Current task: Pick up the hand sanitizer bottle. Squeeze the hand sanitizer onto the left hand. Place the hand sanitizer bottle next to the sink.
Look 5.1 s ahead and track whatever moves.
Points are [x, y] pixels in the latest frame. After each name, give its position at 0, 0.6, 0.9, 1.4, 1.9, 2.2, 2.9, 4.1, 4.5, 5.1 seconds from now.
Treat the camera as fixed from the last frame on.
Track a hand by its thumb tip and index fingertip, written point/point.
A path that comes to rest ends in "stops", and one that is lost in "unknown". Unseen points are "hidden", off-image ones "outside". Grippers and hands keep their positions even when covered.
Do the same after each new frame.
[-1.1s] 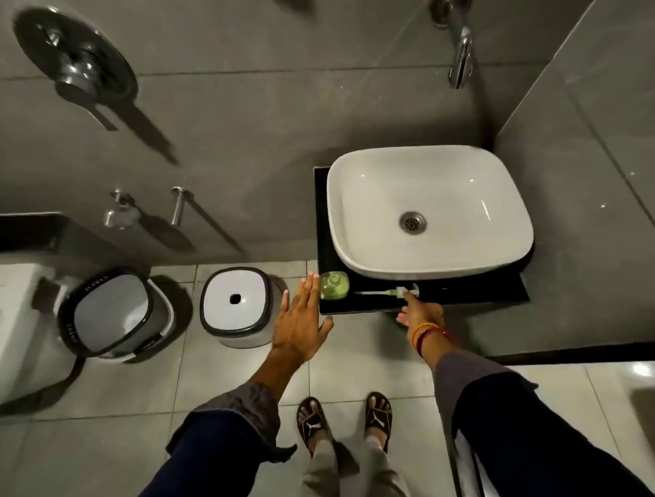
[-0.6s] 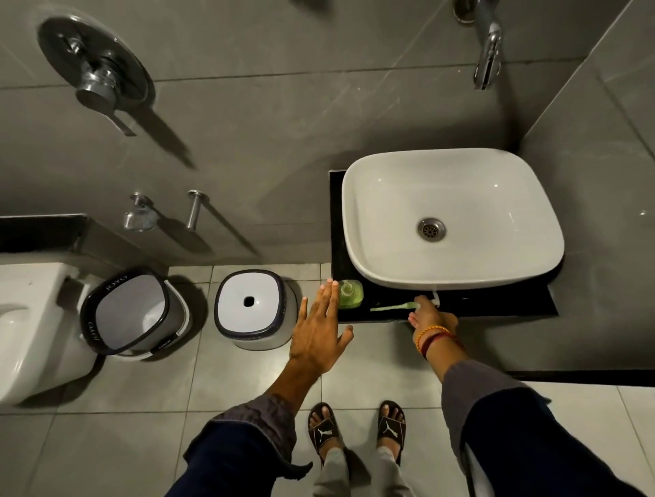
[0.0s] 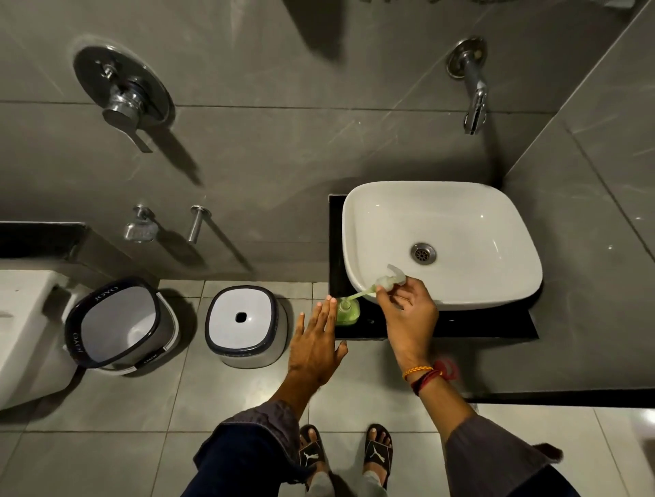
white pump dispenser with tube: [385, 283] [344, 300] [345, 301] [346, 298] [345, 305] [343, 303] [342, 303] [343, 305] [344, 308] [345, 290]
right hand: [377, 289]/[392, 277] [341, 308]/[348, 296] [337, 307]/[346, 293] [336, 301]/[350, 295] [342, 310]/[342, 293] [335, 302]/[352, 293] [337, 304]/[347, 294] [344, 308]/[341, 295] [353, 315]/[339, 298] [348, 333]/[353, 304]

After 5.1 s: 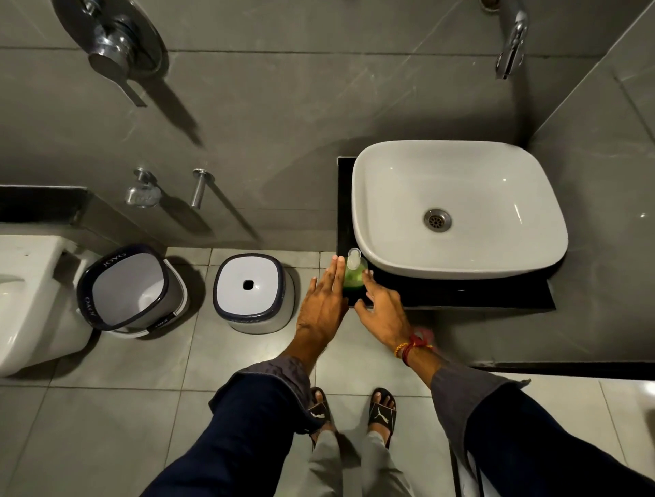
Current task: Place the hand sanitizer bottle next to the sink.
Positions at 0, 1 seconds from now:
left hand: [348, 297]/[338, 257] [346, 283]/[344, 255]
right hand: [357, 301]/[362, 272] [368, 314]/[369, 272]

